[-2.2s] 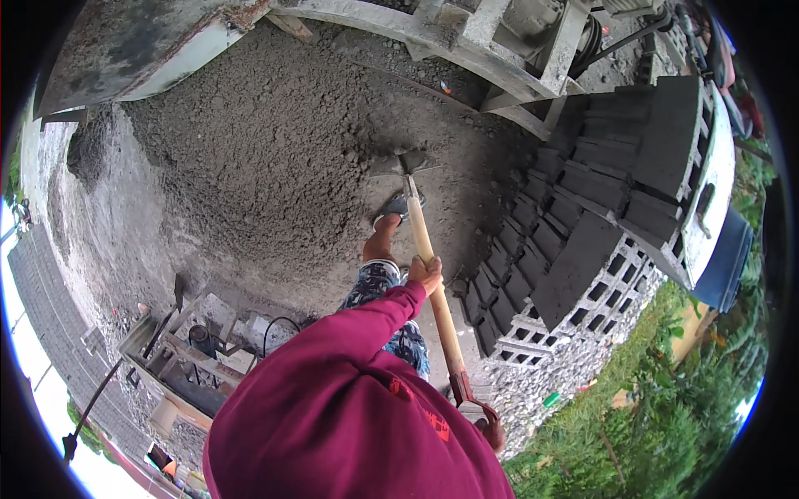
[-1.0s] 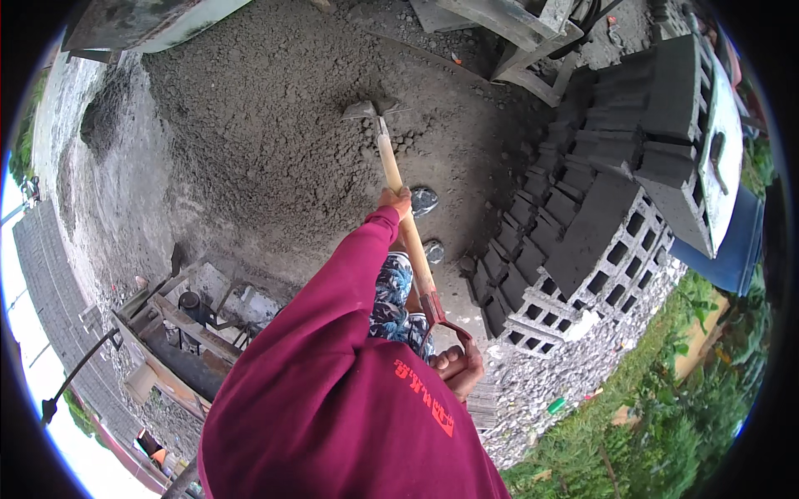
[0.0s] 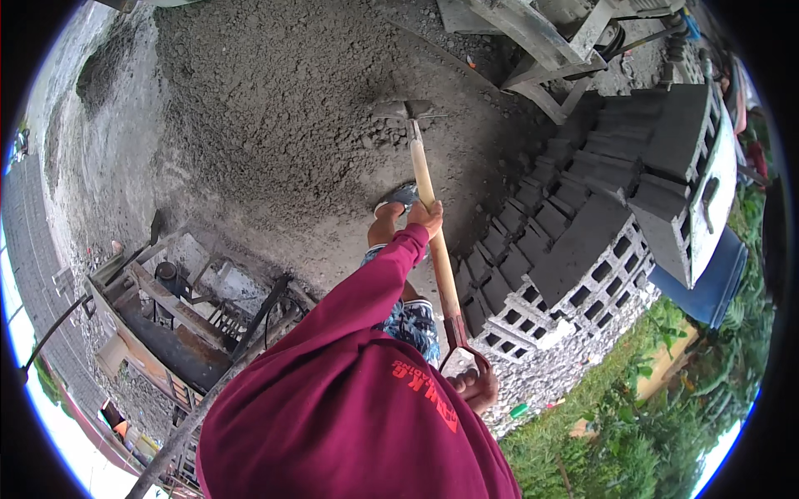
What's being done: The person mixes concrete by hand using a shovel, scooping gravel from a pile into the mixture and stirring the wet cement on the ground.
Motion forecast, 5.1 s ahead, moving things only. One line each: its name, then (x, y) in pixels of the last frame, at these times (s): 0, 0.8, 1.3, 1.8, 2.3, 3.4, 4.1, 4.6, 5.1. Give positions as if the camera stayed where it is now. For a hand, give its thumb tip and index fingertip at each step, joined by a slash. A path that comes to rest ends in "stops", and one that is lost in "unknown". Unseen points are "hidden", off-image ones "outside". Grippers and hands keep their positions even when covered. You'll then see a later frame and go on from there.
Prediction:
shovel with wooden shaft and red D-handle: (428, 206) (447, 248) (433, 315) (417, 309) (376, 298) (374, 321) (370, 307) (365, 308) (354, 334)
left hand: (439, 203)/(428, 209) (453, 227)/(436, 224) (444, 305)/(430, 302) (430, 296)/(423, 299) (395, 285)/(379, 281) (398, 306)/(389, 305) (390, 278)/(382, 280) (389, 279)/(385, 285) (382, 317)/(379, 324)
right hand: (496, 373)/(482, 361) (483, 384)/(471, 371) (496, 439)/(485, 431) (489, 426)/(477, 417) (450, 428)/(435, 420) (416, 460)/(407, 450) (417, 429)/(414, 419) (417, 437)/(411, 424) (415, 464)/(418, 448)

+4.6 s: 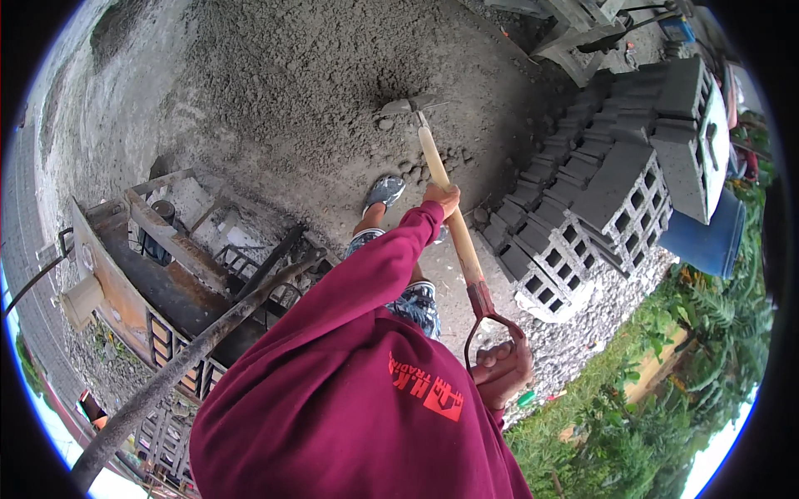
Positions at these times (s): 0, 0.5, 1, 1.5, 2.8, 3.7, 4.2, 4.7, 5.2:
shovel with wooden shaft and red D-handle: (444, 197) (427, 233) (425, 259) (476, 290) (456, 285) (492, 295) (525, 305) (499, 315) (479, 326)
bunch of cement-coated stones: (441, 163) (441, 163) (441, 163) (441, 163) (430, 195) (420, 204) stops
left hand: (456, 183)/(448, 195) (445, 231)/(438, 243) (427, 248)/(427, 257) (473, 287)/(456, 276) (449, 305)/(442, 300) (493, 287)/(480, 283) (523, 280)/(520, 280) (499, 310)/(496, 311) (487, 325)/(483, 328)
right hand: (530, 343)/(515, 332) (537, 380)/(527, 364) (532, 368)/(523, 353) (523, 419)/(515, 406) (442, 423)/(426, 420) (548, 409)/(538, 396) (543, 405)/(553, 401) (527, 444)/(538, 439) (525, 435)/(522, 434)

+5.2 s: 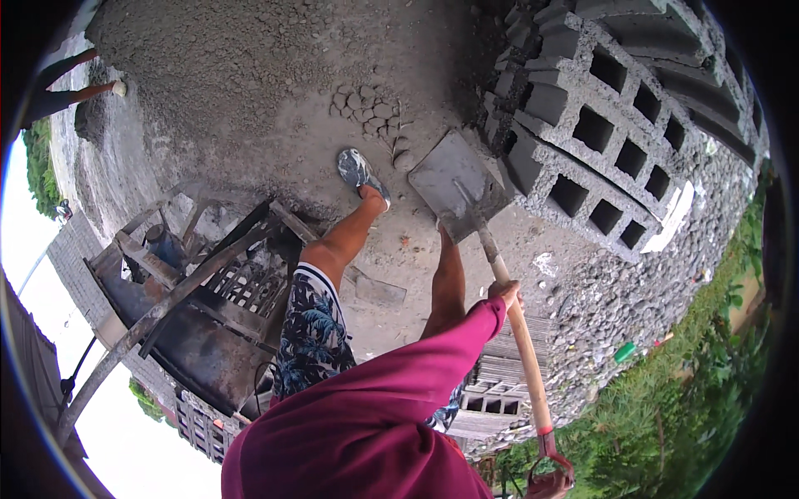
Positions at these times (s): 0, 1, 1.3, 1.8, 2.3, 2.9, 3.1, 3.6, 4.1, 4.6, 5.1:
shovel with wooden shaft and red D-handle: (504, 282) (233, 109) (342, 165) (513, 312) (352, 493) (392, 443) (416, 444) outside outside (529, 465) (525, 436)
thin bent scraping stick: hidden hidden hidden hidden hidden hidden hidden (444, 459) (444, 459) (444, 459) (466, 485)
bunch of cement-coated stones: (371, 111) (169, 74) (240, 110) (409, 242) outside hidden hidden hidden hidden hidden hidden
left hand: (521, 279)/(516, 284) (271, 82)/(274, 94) (407, 128)/(416, 148) (533, 286)/(546, 278) (345, 475)/(352, 468) (381, 424)/(389, 416) (398, 476)/(401, 468) outside outside/(584, 494) (506, 447)/(508, 444) (502, 436)/(507, 432)
right hand: (563, 470)/(560, 466) (601, 284)/(575, 274) (704, 295)/(679, 288) (638, 357)/(635, 343) outside outside/(413, 498) (447, 351)/(422, 341) (379, 401)/(381, 394) (444, 451)/(447, 447) (463, 450)/(467, 445) (476, 473)/(480, 470)

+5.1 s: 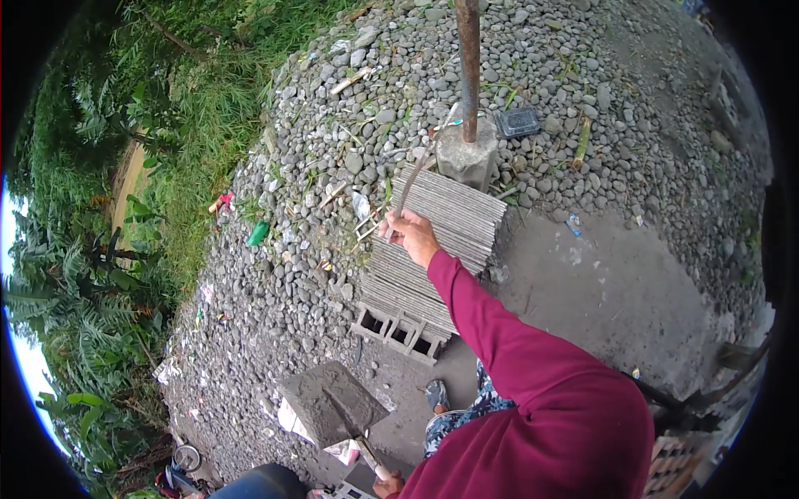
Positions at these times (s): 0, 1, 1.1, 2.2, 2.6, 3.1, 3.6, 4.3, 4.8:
shovel with wooden shaft and red D-handle: (372, 462) (411, 462) (409, 468) outside outside outside outside stops
thin bent scraping stick: (406, 193) outside outside outside outside outside outside outside outside
left hand: (395, 463)/(392, 467) (402, 473)/(396, 469) (400, 479)/(395, 476) outside outside outside outside stops
right hand: (394, 217)/(389, 219) outside outside outside outside outside outside outside outside

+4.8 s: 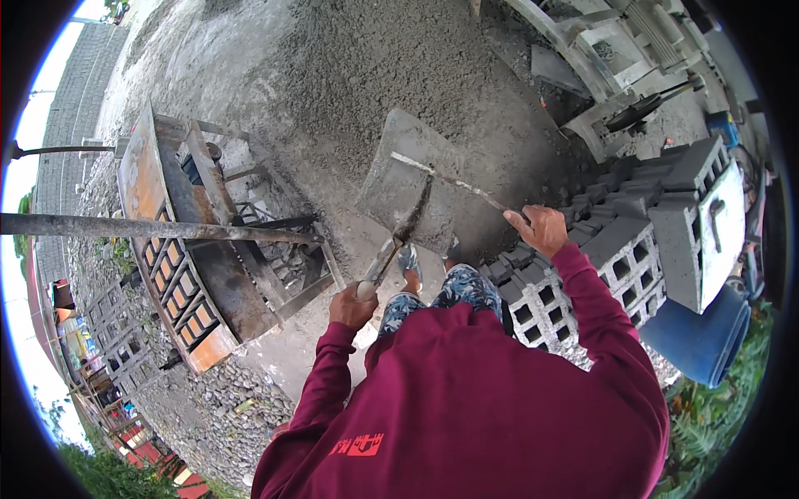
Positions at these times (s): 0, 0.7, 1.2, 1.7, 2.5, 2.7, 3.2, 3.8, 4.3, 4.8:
shovel with wooden shaft and red D-handle: (375, 277) (377, 280) (377, 283) (366, 280) (378, 268) (376, 266) (368, 257) (370, 250) (375, 262) (372, 253)
thin bent scraping stick: (457, 183) (456, 193) (431, 202) (425, 185) (429, 201) (486, 154) (498, 165) (480, 163) (490, 124) (449, 182)
left hand: (375, 294)/(365, 287) (379, 294)/(368, 288) (380, 294)/(369, 288) (365, 293)/(356, 287) (375, 285)/(364, 279) (374, 281)/(363, 276) (375, 282)/(367, 277) (372, 275)/(363, 270) (374, 283)/(364, 283) (375, 273)/(368, 273)
right hand: (510, 217)/(534, 225) (513, 209)/(535, 212) (502, 220)/(521, 219) (497, 212)/(517, 214) (489, 221)/(507, 227) (520, 194)/(530, 212) (524, 206)/(525, 222) (514, 213)/(510, 221) (520, 166)/(523, 193) (506, 220)/(505, 234)

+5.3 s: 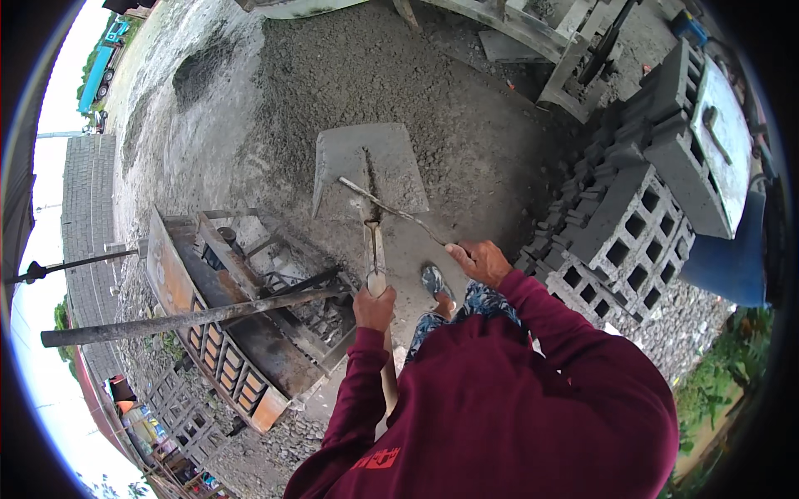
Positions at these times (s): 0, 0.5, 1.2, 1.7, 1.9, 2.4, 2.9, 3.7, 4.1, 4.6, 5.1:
shovel with wooden shaft and red D-handle: (376, 277) (383, 255) (379, 264) (371, 278) (371, 287) (360, 282) (357, 283) (365, 303) (374, 295) (381, 289) (404, 208)
thin bent scraping stick: (406, 216) (478, 204) (435, 201) (431, 198) (456, 158) (436, 194) (450, 165) (461, 160) (457, 154) (480, 159) (466, 173)
left hand: (388, 288)/(384, 290) (394, 269)/(380, 270) (391, 277)/(387, 277) (385, 297)/(383, 308) (384, 305)/(384, 315) (372, 301)/(374, 305) (372, 306)/(373, 312) (378, 325)/(373, 327) (386, 316)/(381, 316) (390, 307)/(382, 302) (414, 222)/(401, 224)
right hand: (454, 244)/(467, 255) (493, 243)/(499, 257) (478, 239)/(492, 248) (480, 233)/(490, 247) (495, 204)/(506, 221) (497, 217)/(515, 234) (494, 201)/(515, 218) (512, 197)/(531, 219) (507, 193)/(528, 215) (505, 181)/(518, 209) (469, 216)/(466, 247)

